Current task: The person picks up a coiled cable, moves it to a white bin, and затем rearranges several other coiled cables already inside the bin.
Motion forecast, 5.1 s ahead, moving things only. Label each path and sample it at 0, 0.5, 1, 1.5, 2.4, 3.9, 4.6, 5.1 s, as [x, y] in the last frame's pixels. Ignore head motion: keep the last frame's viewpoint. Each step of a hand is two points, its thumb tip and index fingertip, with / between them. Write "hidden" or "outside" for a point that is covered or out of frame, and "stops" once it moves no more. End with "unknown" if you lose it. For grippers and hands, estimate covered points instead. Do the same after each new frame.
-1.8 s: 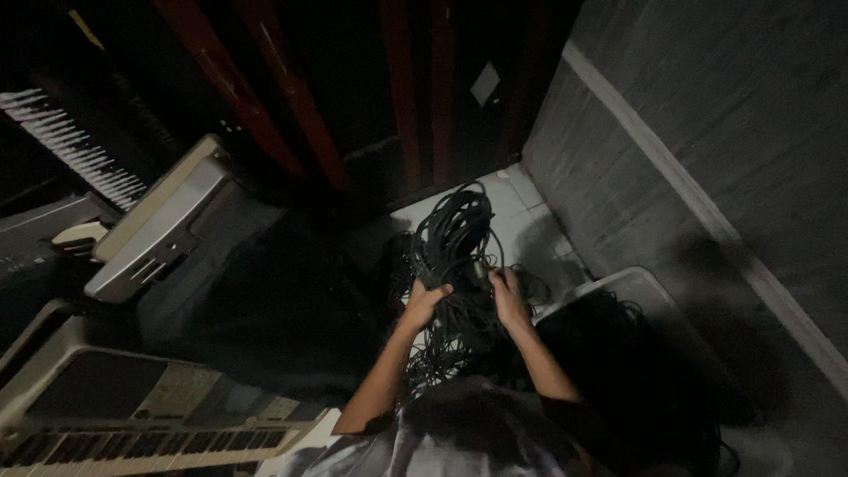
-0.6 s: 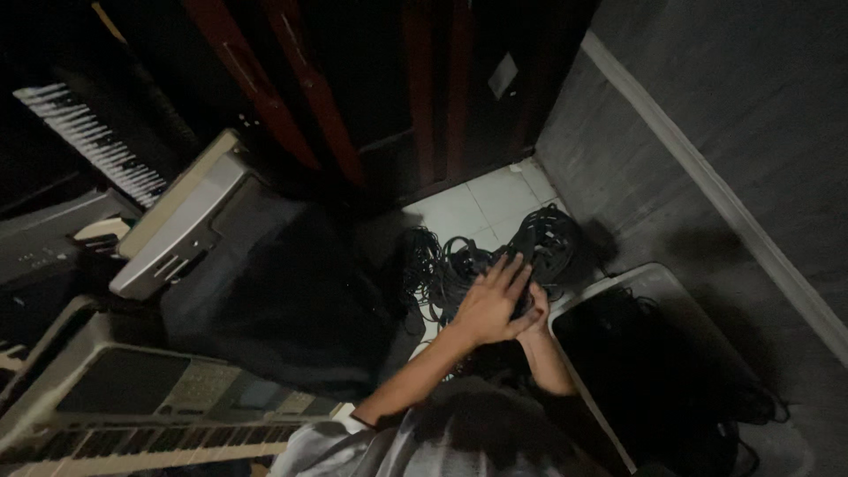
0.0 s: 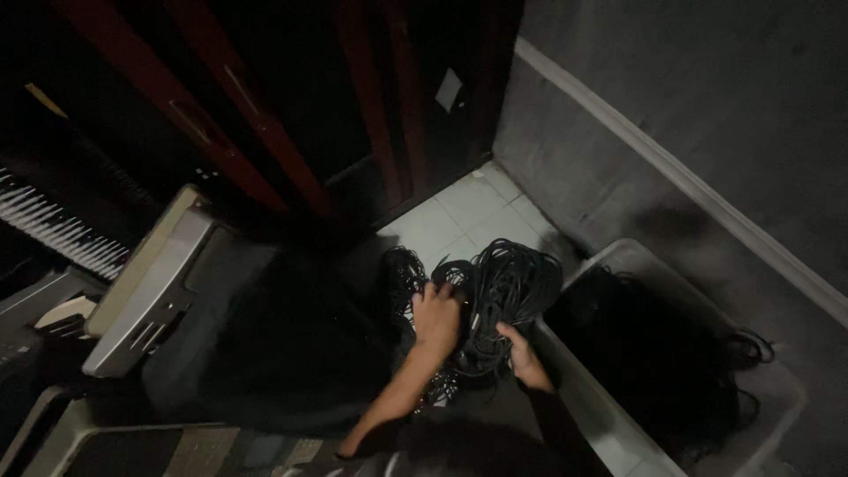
large bundle of coiled black cable: [504, 305] [609, 348] [769, 470] outside outside [759, 308] [666, 303] [653, 312]
left hand: [453, 311]/[461, 292] [567, 344]/[565, 300] outside/[718, 409] outside [810, 440]/[814, 393] unknown
right hand: [501, 321]/[487, 321] [601, 364]/[580, 349] outside/[717, 449] outside [817, 459]/[810, 443] [742, 335]/[738, 327] [658, 336]/[665, 335] [644, 338]/[661, 338]

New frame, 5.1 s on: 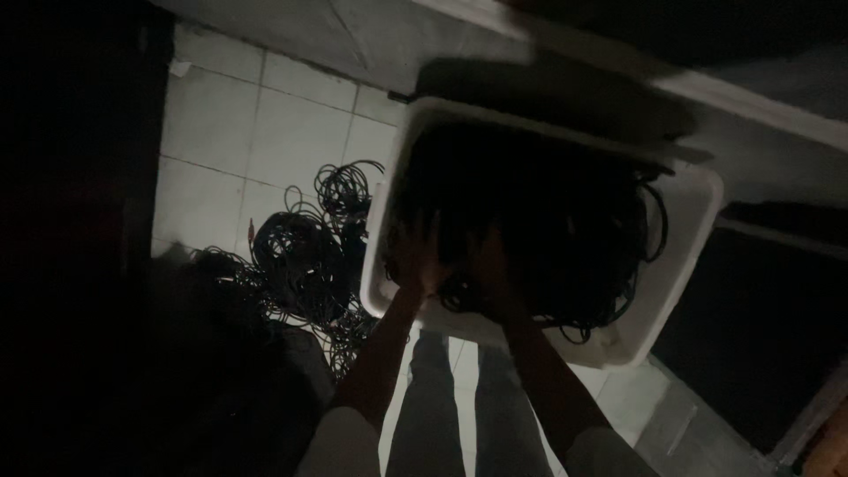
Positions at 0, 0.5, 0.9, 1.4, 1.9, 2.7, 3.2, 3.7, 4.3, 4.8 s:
large bundle of coiled black cable: [457, 232] [451, 222] [441, 224] [442, 228] [439, 221] [411, 206] stops
heap of coiled black cables: [590, 238] [590, 238] [590, 238] [590, 238] [590, 238] [578, 224] [576, 239] [573, 227] [552, 222] [543, 238]
left hand: [461, 262]/[435, 216] [455, 251]/[440, 215] [448, 252]/[433, 225] [437, 243]/[417, 220] [437, 231]/[415, 209] [575, 223]/[580, 192] [609, 172]/[604, 163] [601, 180]/[598, 159] [583, 191]/[581, 171] [579, 188]/[576, 167]
right hand: [474, 241]/[492, 218] [470, 222]/[485, 202] [447, 235]/[467, 215] [445, 222]/[469, 208] [460, 216]/[476, 205] [602, 232]/[626, 216] [624, 182]/[640, 158] [603, 183]/[620, 160] [572, 192]/[605, 165] [564, 193]/[587, 165]

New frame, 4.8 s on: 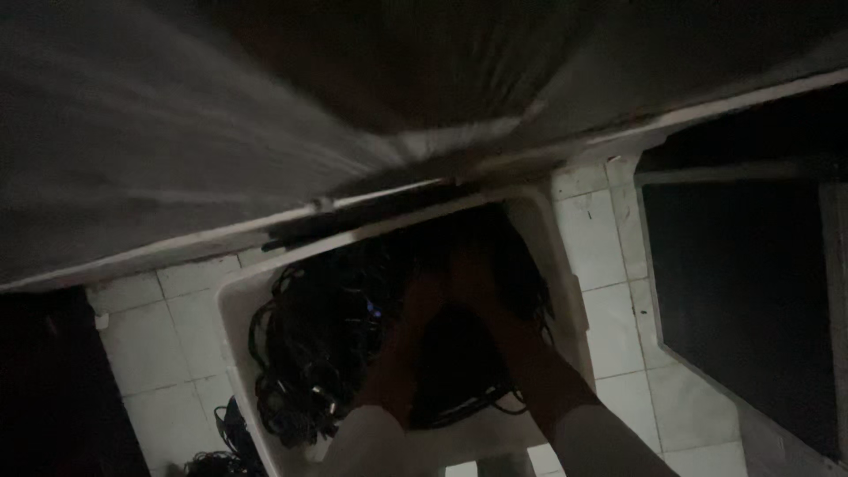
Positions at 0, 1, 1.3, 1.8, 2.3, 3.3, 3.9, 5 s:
heap of coiled black cables: [466, 311] [447, 318] [431, 362] [425, 348] stops
left hand: [447, 270]/[437, 249] [390, 459]/[370, 414] outside outside outside outside outside outside
right hand: [444, 274]/[453, 239] [421, 435]/[434, 378] outside outside outside outside outside outside

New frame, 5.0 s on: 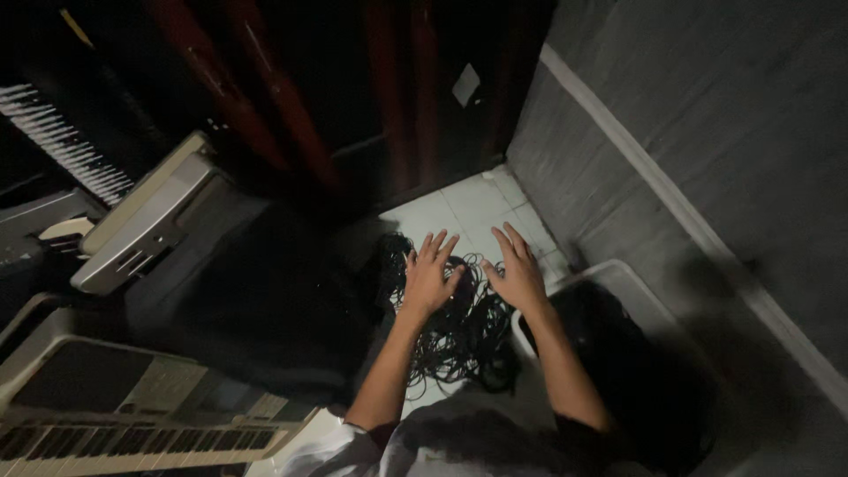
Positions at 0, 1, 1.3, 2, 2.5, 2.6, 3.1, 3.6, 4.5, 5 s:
coiled black cable with metal plugs: [444, 355] [444, 355] [444, 355] [420, 263] [410, 274] [409, 273] [422, 281] [427, 287] [418, 268] [418, 265]
left hand: [462, 270]/[456, 236] [435, 232]/[432, 207] [430, 258]/[428, 234] [416, 271]/[413, 259] [409, 274]/[405, 262] [408, 274]/[403, 261] [421, 291]/[412, 277] [432, 303]/[433, 296] [423, 275]/[426, 269] [414, 246]/[417, 249]
right hand: [484, 265]/[495, 229] [459, 222]/[468, 199] [449, 244]/[456, 229] [427, 264]/[428, 254] [417, 282]/[417, 274] [416, 286]/[417, 279] [431, 292]/[432, 283] [431, 300]/[433, 296] [418, 273]/[422, 274] [418, 246]/[422, 246]

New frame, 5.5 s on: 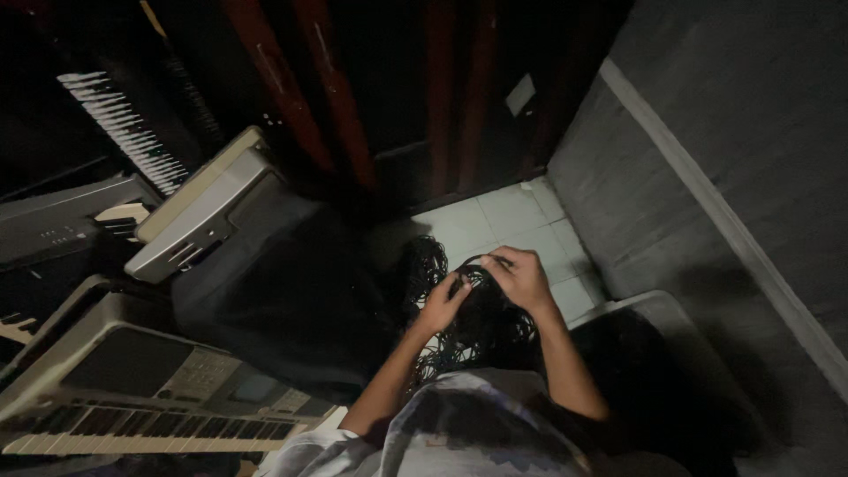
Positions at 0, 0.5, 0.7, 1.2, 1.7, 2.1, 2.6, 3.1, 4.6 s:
coiled black cable with metal plugs: [477, 302] [486, 297] [485, 300] [474, 301] [476, 297] [472, 307] [471, 314] [474, 322] [466, 321]
left hand: [466, 287]/[464, 284] [485, 290]/[483, 294] [484, 284]/[482, 303] [476, 258]/[480, 283] [473, 263]/[485, 256] [482, 310]/[477, 296] [464, 305]/[465, 286] [471, 322]/[479, 303] [464, 294]/[469, 290]
right hand: [485, 259]/[486, 262] [494, 242]/[487, 248] [498, 238]/[485, 231] [488, 316]/[488, 297] [501, 273]/[496, 290] [506, 254]/[495, 271] [500, 276]/[509, 255] [486, 322]/[485, 302] [486, 330]/[477, 307]

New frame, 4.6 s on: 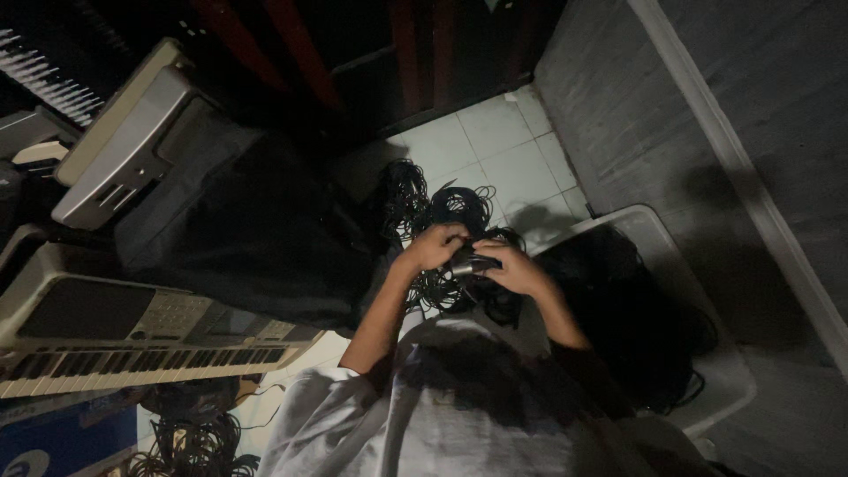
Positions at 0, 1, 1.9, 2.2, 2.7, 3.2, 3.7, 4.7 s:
coiled black cable with metal plugs: [464, 268] [466, 270] [473, 259] [474, 255] [479, 256] [481, 256] [481, 246] [479, 248]
left hand: [461, 241]/[466, 236] [461, 247]/[466, 249] [468, 269]/[465, 249] [469, 275]/[467, 257] [464, 257]/[469, 275] [462, 287]/[467, 271] [449, 248]/[451, 246] [451, 225]/[461, 216]
right hand: [485, 275]/[475, 253] [478, 269]/[479, 249] [490, 233]/[493, 234] [490, 227]/[493, 228] [491, 225]/[498, 228] [505, 222]/[508, 222] [499, 230]/[509, 221] [474, 243]/[483, 226]

